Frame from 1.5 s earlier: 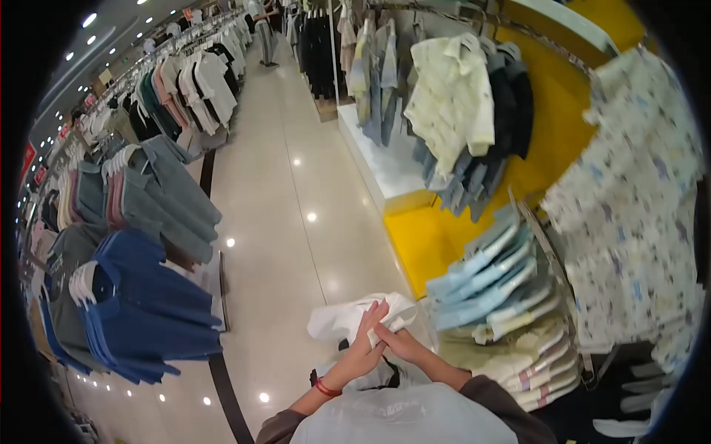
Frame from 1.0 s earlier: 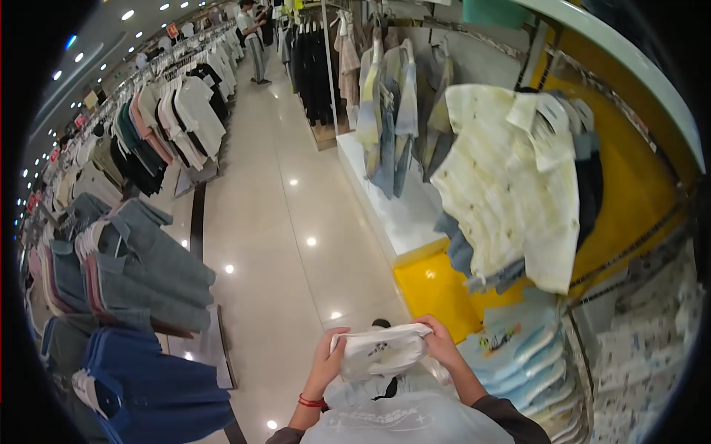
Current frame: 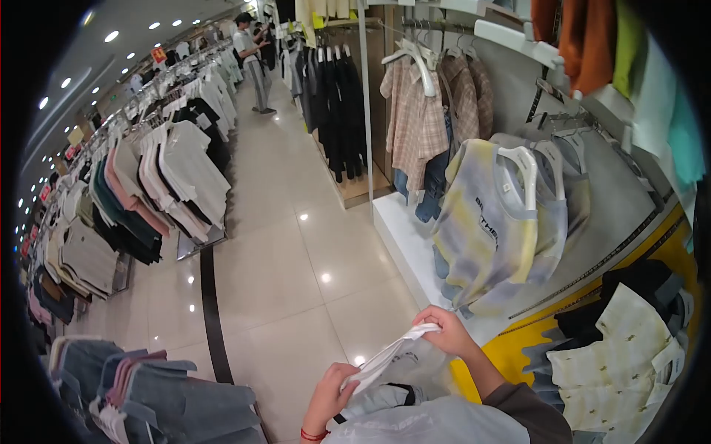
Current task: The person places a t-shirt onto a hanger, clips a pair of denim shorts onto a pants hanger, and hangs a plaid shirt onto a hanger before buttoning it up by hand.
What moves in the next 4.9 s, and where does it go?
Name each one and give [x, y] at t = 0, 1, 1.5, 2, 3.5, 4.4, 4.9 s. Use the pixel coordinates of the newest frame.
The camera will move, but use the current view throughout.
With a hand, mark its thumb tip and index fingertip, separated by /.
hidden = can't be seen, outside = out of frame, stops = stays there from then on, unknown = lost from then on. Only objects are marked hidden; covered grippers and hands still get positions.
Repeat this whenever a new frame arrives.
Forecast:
white "Take Chances" t-shirt: [394, 355] [332, 175] [344, 137] [310, 121] [303, 94] [322, 83] [323, 117]
white plastic shirt hanger: [411, 50] [411, 50] [411, 50] [412, 50] [340, 105] [361, 129] [357, 97]
left hand: [359, 382]/[357, 371] [301, 201]/[302, 197] [312, 128]/[314, 123] [304, 118]/[309, 115] [303, 90]/[304, 85] [311, 47]/[311, 48] [329, 104]/[331, 97]
right hand: [421, 334]/[417, 325] [343, 157]/[340, 150] [376, 88]/[384, 80] [411, 61]/[420, 59] [345, 112]/[355, 117] [348, 130]/[342, 140] [337, 102]/[334, 109]

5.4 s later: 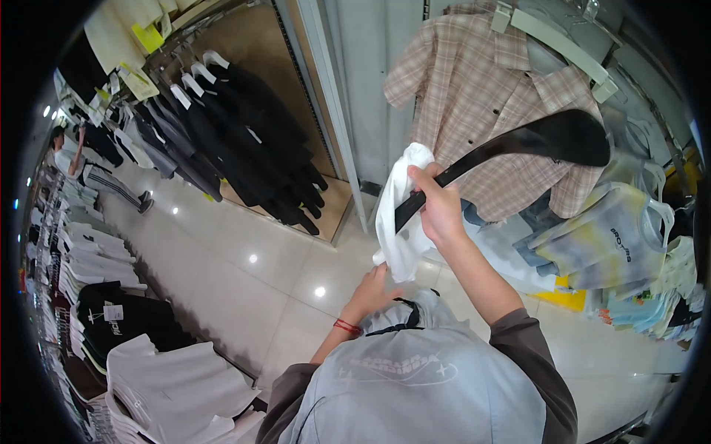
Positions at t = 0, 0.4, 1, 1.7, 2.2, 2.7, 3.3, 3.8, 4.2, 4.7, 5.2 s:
white "Take Chances" t-shirt: [396, 213] [400, 190] [397, 255] [363, 259] [394, 282] [405, 255] [368, 250] [411, 256] [413, 260] [452, 275] [479, 262]
white plastic shirt hanger: [483, 153] [508, 150] [440, 206] [391, 308] [399, 296] [440, 288] [355, 272] [280, 255] [298, 262] [363, 249] [419, 213]
left hand: [400, 290]/[391, 265] [391, 252]/[387, 236] [355, 236]/[362, 233] [379, 223]/[381, 235] [395, 262]/[396, 259] [405, 289]/[416, 278] [457, 324]/[472, 284] [375, 207]/[376, 214] [392, 203]/[399, 200] [444, 293]/[453, 274] [398, 284]/[400, 261]
right hand: [412, 170]/[429, 188] [452, 148]/[468, 169] [448, 222]/[447, 224] [406, 320]/[414, 331] [418, 296]/[424, 315] [434, 277]/[436, 287] [391, 281]/[391, 286] [399, 285]/[397, 288] [397, 285]/[395, 286] [412, 282]/[409, 279] [451, 247]/[447, 237]

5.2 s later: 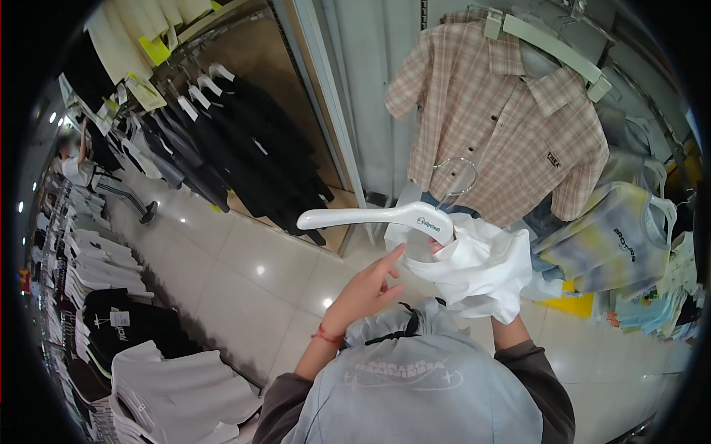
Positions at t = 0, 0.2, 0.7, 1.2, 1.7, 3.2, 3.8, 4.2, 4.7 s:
white "Take Chances" t-shirt: [480, 266] [479, 265] [458, 260] [461, 265] [465, 264] [440, 258] [420, 266] [408, 291] [422, 288]
white plastic shirt hanger: [420, 219] [425, 218] [441, 228] [448, 234] [451, 235] [350, 245] [386, 255] [402, 274] [427, 272]
left hand: [401, 289]/[403, 267] [402, 277]/[403, 262] [367, 256]/[351, 239] [332, 243]/[342, 258] [360, 283]/[345, 289] [360, 262]/[346, 246] [378, 280]/[376, 255] [405, 294]/[404, 264] [408, 288]/[417, 257]
right hand: [453, 251]/[448, 242] [462, 238]/[459, 228] [485, 235]/[482, 222] [486, 242]/[484, 226] [501, 236]/[499, 216] [458, 278]/[459, 258] [487, 251]/[498, 218] [419, 300]/[411, 273] [428, 284]/[436, 261]

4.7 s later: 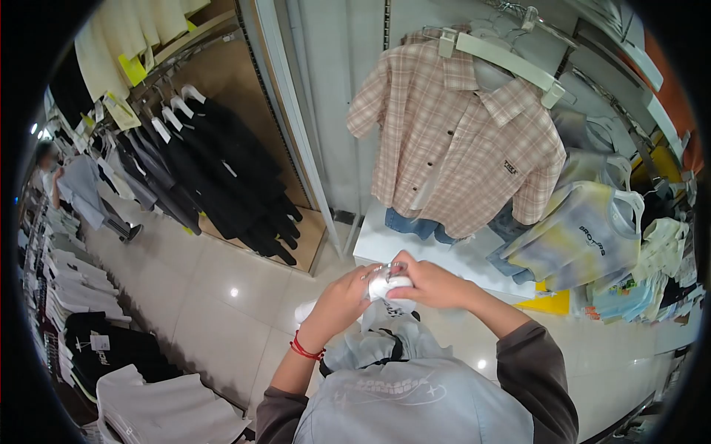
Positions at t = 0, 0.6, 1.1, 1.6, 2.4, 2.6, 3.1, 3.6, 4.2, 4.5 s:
white "Take Chances" t-shirt: [386, 297] [432, 243] [484, 184] [480, 149] [446, 155] [447, 156] [453, 158] [449, 186] [483, 184] [483, 164]
white plastic shirt hanger: [391, 283] [434, 174] [524, 92] [516, 54] [505, 69] stops
left hand: [372, 298]/[378, 269] [440, 254]/[442, 231] [455, 230]/[466, 196] [425, 131]/[392, 94] [328, 104]/[333, 107] [335, 108]/[346, 105] [395, 181]/[394, 182] [383, 215]/[387, 217] [468, 268]/[467, 271] [518, 285]/[517, 287]
right hand: [390, 294]/[397, 272] [445, 185]/[452, 178] [538, 94]/[538, 107] [530, 56]/[527, 63] [546, 142]/[553, 125] [539, 160]/[545, 148] [498, 217]/[495, 217] [487, 261]/[489, 259] [529, 312]/[529, 310] [543, 343]/[542, 342]

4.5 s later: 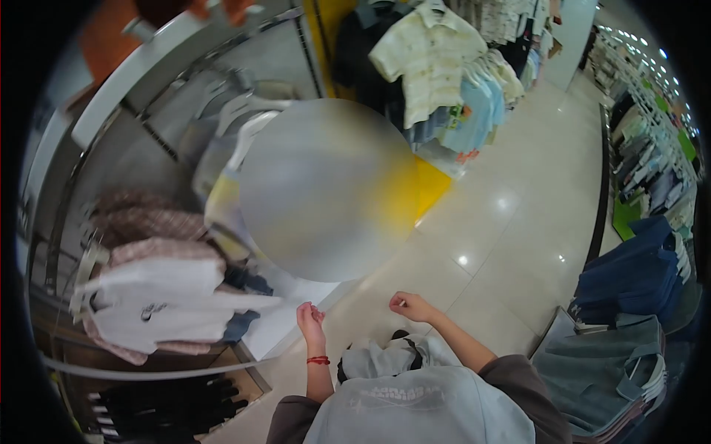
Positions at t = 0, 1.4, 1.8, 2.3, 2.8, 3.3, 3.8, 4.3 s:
left hand: [306, 304]/[310, 304] [475, 180]/[472, 184] [501, 157]/[496, 161] [532, 118]/[531, 122] [547, 115]/[545, 118] [552, 103]/[551, 106] [556, 91]/[555, 92] [561, 76]/[560, 78]
right hand: [392, 308]/[392, 305] [529, 242]/[528, 245] [558, 169]/[557, 171] [578, 172]/[576, 173] [589, 150]/[588, 152] [581, 125]/[580, 126] [586, 115]/[586, 117] [593, 100]/[593, 102]

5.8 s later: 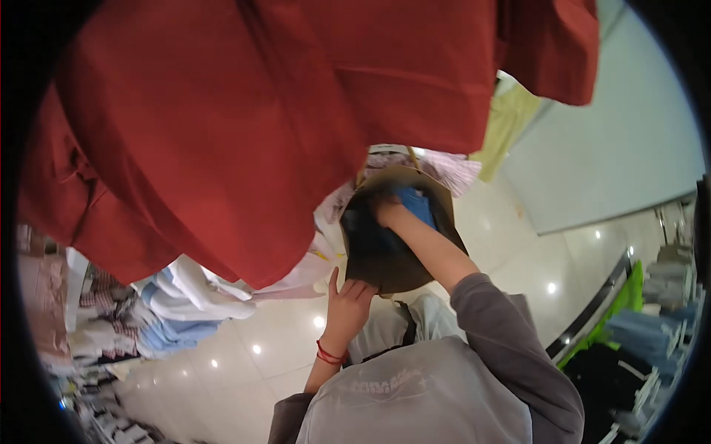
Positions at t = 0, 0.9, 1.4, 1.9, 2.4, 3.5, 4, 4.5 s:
blue denim shorts: [411, 208] [395, 243] [400, 257] [322, 377] [339, 372] [308, 437] outside [203, 438]
left hand: [368, 295]/[373, 291] [373, 306]/[378, 302] [357, 307]/[356, 301] [345, 354]/[342, 333] [351, 350]/[347, 331] [320, 416]/[310, 406] outside [209, 442]/[208, 435]
right hand: [380, 223]/[372, 202] [406, 249]/[399, 224] [433, 249]/[441, 200] [379, 381]/[356, 382] [403, 364]/[375, 356] [315, 423]/[289, 423] outside [195, 417]/[192, 409]

